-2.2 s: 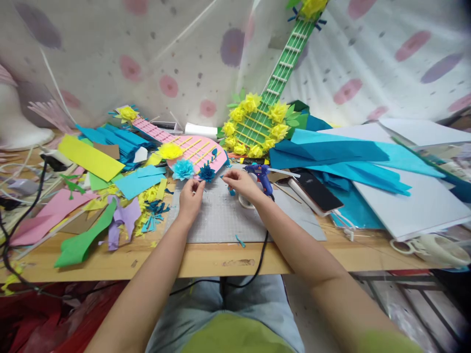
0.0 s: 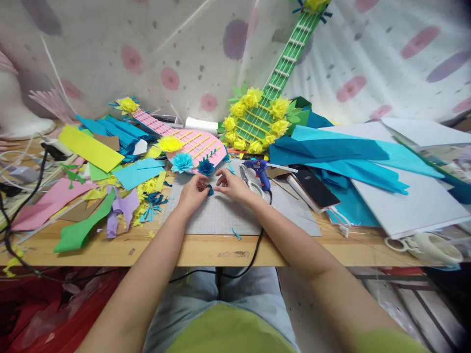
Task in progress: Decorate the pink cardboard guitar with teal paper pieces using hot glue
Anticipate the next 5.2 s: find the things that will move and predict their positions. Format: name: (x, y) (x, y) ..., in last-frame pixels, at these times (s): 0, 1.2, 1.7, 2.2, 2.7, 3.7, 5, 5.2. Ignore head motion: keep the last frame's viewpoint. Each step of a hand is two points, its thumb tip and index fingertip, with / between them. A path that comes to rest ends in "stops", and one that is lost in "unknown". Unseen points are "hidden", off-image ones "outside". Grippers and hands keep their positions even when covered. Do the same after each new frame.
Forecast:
blue-purple hot glue gun: (260, 171) (264, 163) (265, 165) (265, 165) (265, 166) (267, 163) (263, 170) (263, 169)
small teal paper piece: (210, 188) (205, 184) (202, 182) (199, 185) (199, 185) (197, 182) (203, 179) (206, 179)
left hand: (208, 189)/(208, 179) (201, 182)/(201, 185) (200, 178)/(198, 186) (200, 179)/(193, 187) (199, 178)/(195, 182) (193, 182)/(192, 185) (209, 183)/(196, 176) (210, 183)/(199, 176)
right hand: (216, 190)/(215, 177) (258, 172)/(258, 171) (257, 173)/(258, 167) (256, 174)/(257, 168) (257, 175)/(257, 168) (259, 175)/(260, 170) (256, 183)/(267, 183) (227, 185)/(233, 182)

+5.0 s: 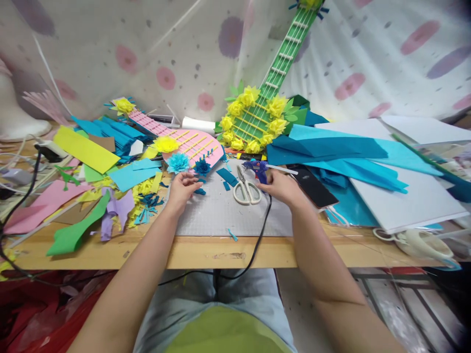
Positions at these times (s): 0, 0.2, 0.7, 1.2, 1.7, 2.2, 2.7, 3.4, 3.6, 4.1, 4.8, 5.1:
blue-purple hot glue gun: (259, 170) (259, 169) (259, 169) (259, 169) (259, 169) (259, 169) (259, 169) (259, 169) (259, 170) (269, 159) (232, 181) (232, 182)
left hand: (204, 184)/(192, 177) (206, 184)/(194, 177) (201, 181)/(194, 176) (204, 178)/(195, 174) (208, 183)/(197, 176) (208, 185)/(198, 175) (210, 186)/(203, 178) (204, 180)/(196, 176) stops
right hand: (252, 183)/(264, 183) (223, 185)/(229, 182) (205, 184)/(203, 173) (207, 183)/(212, 177) (207, 185)/(212, 177) (209, 181)/(215, 175) (210, 180)/(214, 175) (250, 193)/(254, 193) (259, 182)/(267, 183) (256, 163)/(257, 168) (225, 187)/(225, 183) (224, 188)/(224, 182)

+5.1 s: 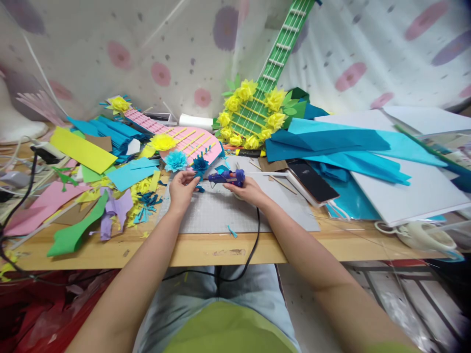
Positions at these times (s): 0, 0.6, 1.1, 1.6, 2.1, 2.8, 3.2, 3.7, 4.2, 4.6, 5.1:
blue-purple hot glue gun: (230, 178) (231, 177) (233, 175) (232, 176) (232, 175) (263, 163) (258, 163) stops
small teal paper piece: (199, 176) (200, 176) (202, 177) (203, 177) (203, 177) (200, 175) (196, 175) (201, 169) (208, 163) (179, 155) hidden
left hand: (201, 177)/(194, 175) (202, 178)/(195, 175) (204, 179)/(196, 176) (205, 179)/(197, 176) (206, 179)/(199, 177) (202, 176)/(195, 173) (198, 175)/(189, 173) (203, 167)/(193, 169) (209, 167)/(202, 170) (186, 157)/(183, 150) (204, 177)/(205, 152)
right hand: (223, 185)/(223, 179) (223, 184)/(223, 179) (225, 182)/(226, 181) (224, 183)/(224, 179) (225, 182)/(225, 179) (253, 163)/(256, 168) (250, 167)/(257, 166) (211, 174)/(218, 173) (212, 163)/(214, 165) (222, 158)/(223, 160) (222, 164)/(222, 164)

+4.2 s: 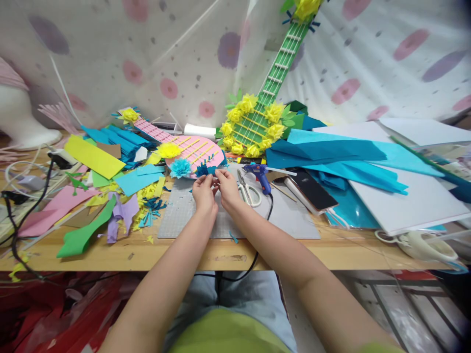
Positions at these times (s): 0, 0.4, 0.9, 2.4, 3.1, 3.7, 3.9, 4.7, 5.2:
small teal paper piece: (211, 171) (184, 163) hidden hidden hidden hidden hidden hidden hidden
left hand: (212, 174)/(205, 177) (191, 165)/(188, 158) (207, 183)/(209, 160) (204, 174)/(207, 151) (204, 173)/(208, 151) (203, 173)/(208, 151) (203, 173)/(208, 151) (201, 179)/(208, 158) (204, 180)/(210, 159)
right hand: (215, 170)/(217, 173) (225, 165)/(225, 167) (225, 171)/(225, 171) (204, 188)/(199, 181) (205, 186)/(201, 178) (204, 186)/(201, 178) (205, 186)/(201, 177) (209, 186)/(209, 178) (211, 185)/(213, 177)

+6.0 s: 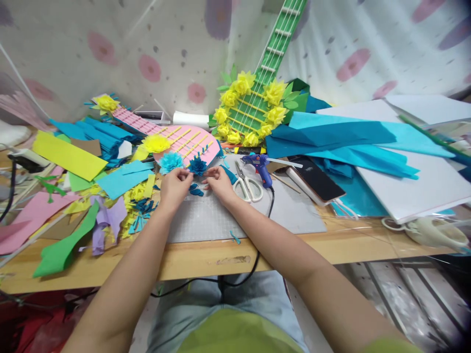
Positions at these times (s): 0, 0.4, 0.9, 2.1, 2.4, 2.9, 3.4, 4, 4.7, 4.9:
left hand: (191, 173)/(190, 176) (199, 176)/(199, 180) (196, 175)/(197, 179) (195, 173)/(194, 177) (192, 171)/(193, 176) (189, 171)/(190, 173) (189, 170)/(189, 172) (183, 171)/(188, 169) (176, 180)/(177, 175) (185, 186)/(184, 187)
right hand: (207, 181)/(209, 172) (207, 181)/(210, 171) (206, 180)/(209, 171) (204, 175)/(209, 170) (204, 176)/(209, 170) (206, 179)/(209, 169) (206, 178)/(209, 168) (211, 178)/(214, 169) (244, 178)/(244, 176) (254, 184)/(256, 184)

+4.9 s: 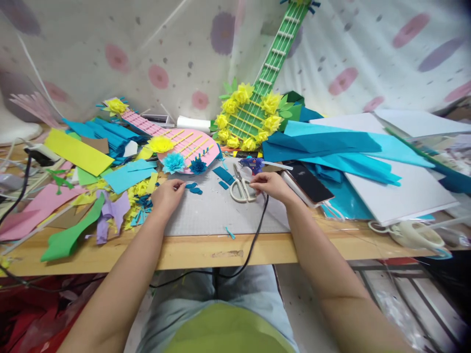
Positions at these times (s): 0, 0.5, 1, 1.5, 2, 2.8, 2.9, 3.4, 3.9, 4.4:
blue-purple hot glue gun: (255, 165) (256, 167) (256, 166) (256, 166) (259, 158) (219, 177) (219, 177) (219, 176) (233, 166) (252, 163)
small teal paper piece: (191, 186) (192, 186) (192, 185) (192, 187) (192, 180) (185, 178) (185, 178) (186, 178) (186, 177) (181, 178)
left hand: (185, 184)/(185, 185) (189, 187)/(185, 187) (189, 185)/(187, 185) (187, 183)/(187, 185) (190, 180)/(190, 180) (190, 182)/(184, 175) (190, 182)/(184, 175) (191, 182)/(185, 174) (194, 182)/(187, 174) (185, 177)/(183, 177)
right hand: (250, 185)/(251, 185) (255, 177)/(266, 175) (250, 174)/(260, 168) (249, 173)/(255, 168) (249, 165)/(250, 165) (213, 183)/(217, 183) (212, 184)/(217, 183) (212, 183)/(216, 181) (226, 172)/(229, 172) (245, 168)/(252, 167)

